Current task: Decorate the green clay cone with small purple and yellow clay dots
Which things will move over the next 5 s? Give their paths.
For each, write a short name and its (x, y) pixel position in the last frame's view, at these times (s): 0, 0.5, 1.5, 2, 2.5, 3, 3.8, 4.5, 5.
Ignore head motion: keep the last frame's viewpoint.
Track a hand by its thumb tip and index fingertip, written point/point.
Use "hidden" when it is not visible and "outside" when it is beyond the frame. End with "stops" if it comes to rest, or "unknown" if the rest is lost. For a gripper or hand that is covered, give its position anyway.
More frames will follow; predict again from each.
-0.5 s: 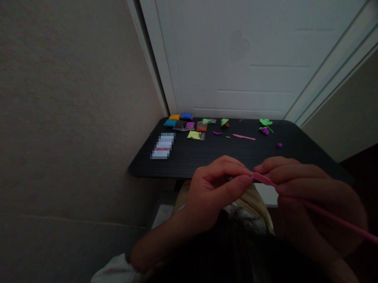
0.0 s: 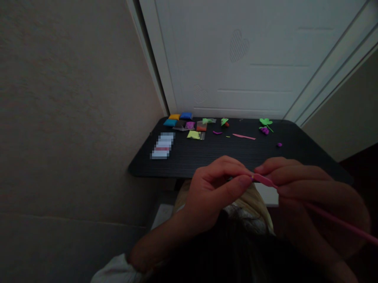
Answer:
green clay cone with brown stem: (225, 123) (225, 123) (225, 123) (225, 123) (225, 123) (225, 123) (225, 123) (236, 82) (250, 18)
thin pink sculpting tool: (310, 207) (307, 205) (247, 159) (238, 159) (231, 159) stops
tiny purple and yellow clay dot: (252, 176) (249, 175) (236, 159) (234, 156) (243, 162) (246, 162) (255, 116) (245, 110) (247, 80)
left hand: (249, 181)/(258, 184) (245, 177)/(254, 178) (235, 162)/(238, 164) (231, 158)/(236, 159) (240, 163)/(243, 161) (244, 166)/(248, 162) (229, 127)/(227, 124) (229, 121)/(225, 111) (235, 99)/(231, 76)
right hand: (288, 197)/(283, 199) (274, 198)/(276, 193) (233, 160)/(231, 159) (234, 154)/(235, 148) (256, 172)/(255, 161) (253, 170)/(247, 163) (257, 115)/(256, 114) (247, 109)/(245, 111) (250, 82)/(249, 81)

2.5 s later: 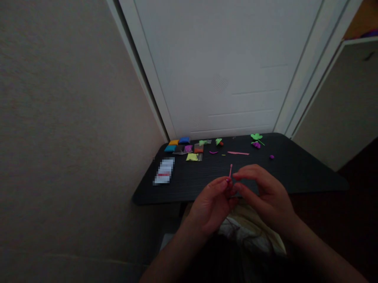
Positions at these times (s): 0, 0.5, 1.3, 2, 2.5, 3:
green clay cone with brown stem: (219, 142) (219, 142) (219, 142) (219, 138) (221, 117) (223, 117)
tiny purple and yellow clay dot: (229, 181) (232, 180) (240, 137) (233, 131) (229, 109) (226, 108)
left hand: (226, 182)/(229, 180) (231, 184)/(234, 181) (222, 147)/(221, 145) (222, 140)/(218, 133) (223, 124)/(217, 107) (220, 121)/(222, 101)
right hand: (239, 188)/(235, 180) (237, 187)/(232, 181) (241, 136)/(240, 135) (234, 130)/(233, 132) (231, 111)/(231, 110) (228, 111)/(226, 107)

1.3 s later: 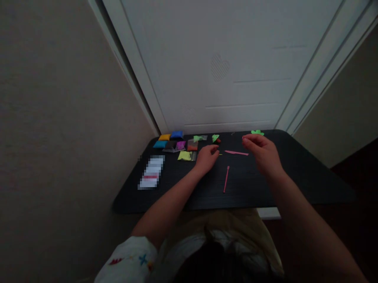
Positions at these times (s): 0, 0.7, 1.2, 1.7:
green clay cone with brown stem: (216, 138) (216, 135) (219, 111) (222, 111)
tiny purple and yellow clay dot: (243, 140) (233, 130) (230, 103) (227, 101)
left hand: (219, 148)/(218, 145) (220, 138)/(215, 129) (221, 120)/(215, 98) (218, 117)/(222, 92)
right hand: (244, 140)/(243, 137) (235, 129)/(233, 131) (233, 105)/(233, 104) (229, 105)/(227, 100)

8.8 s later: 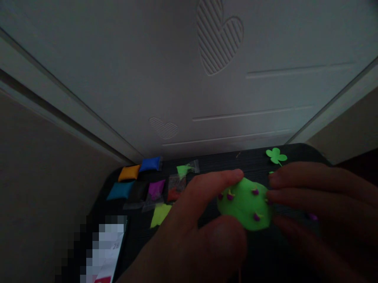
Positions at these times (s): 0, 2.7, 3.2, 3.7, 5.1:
green clay cone with brown stem: hidden hidden (250, 196) (226, 171) (223, 162)

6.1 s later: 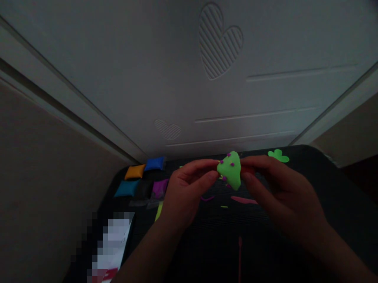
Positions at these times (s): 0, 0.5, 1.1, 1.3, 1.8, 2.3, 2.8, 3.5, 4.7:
green clay cone with brown stem: (232, 170) (228, 173) (229, 175) (229, 176) (228, 177) (229, 176) (228, 171) (227, 174) (239, 184)
left hand: (216, 173)/(217, 162) (215, 172)/(218, 163) (218, 171)/(223, 165) (219, 172)/(223, 166) (218, 173)/(221, 169) (220, 173)/(221, 170) (216, 166)/(222, 166) (216, 170)/(219, 172) (220, 190)/(222, 176)
right hand: (243, 180)/(236, 165) (241, 192)/(233, 171) (239, 187)/(232, 173) (239, 187)/(233, 174) (236, 189)/(231, 174) (236, 186)/(230, 174) (235, 178)/(230, 168) (234, 180)/(228, 176) (236, 193)/(232, 185)

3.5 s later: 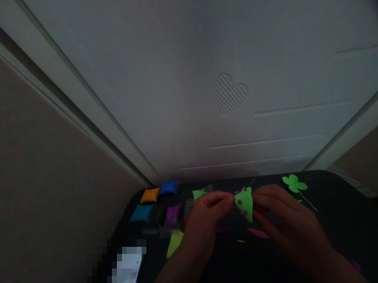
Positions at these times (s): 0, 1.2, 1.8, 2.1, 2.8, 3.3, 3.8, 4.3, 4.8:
green clay cone with brown stem: (245, 203) (259, 214) (258, 215) (259, 216) (258, 215) (255, 212) (258, 206) (249, 208) (250, 210)
left hand: (234, 199)/(236, 200) (240, 220)/(242, 206) (240, 223)/(242, 209) (242, 226)/(245, 213) (242, 226)/(244, 212) (241, 219)/(241, 205) (229, 203)/(236, 205) (235, 206)/(239, 198) (235, 208)/(238, 198)
right hand: (253, 210)/(247, 205) (256, 224)/(252, 216) (255, 224)/(246, 205) (255, 223)/(246, 204) (255, 227)/(252, 215) (255, 222)/(252, 207) (262, 216)/(258, 204) (262, 223)/(253, 210) (261, 222)/(257, 204)

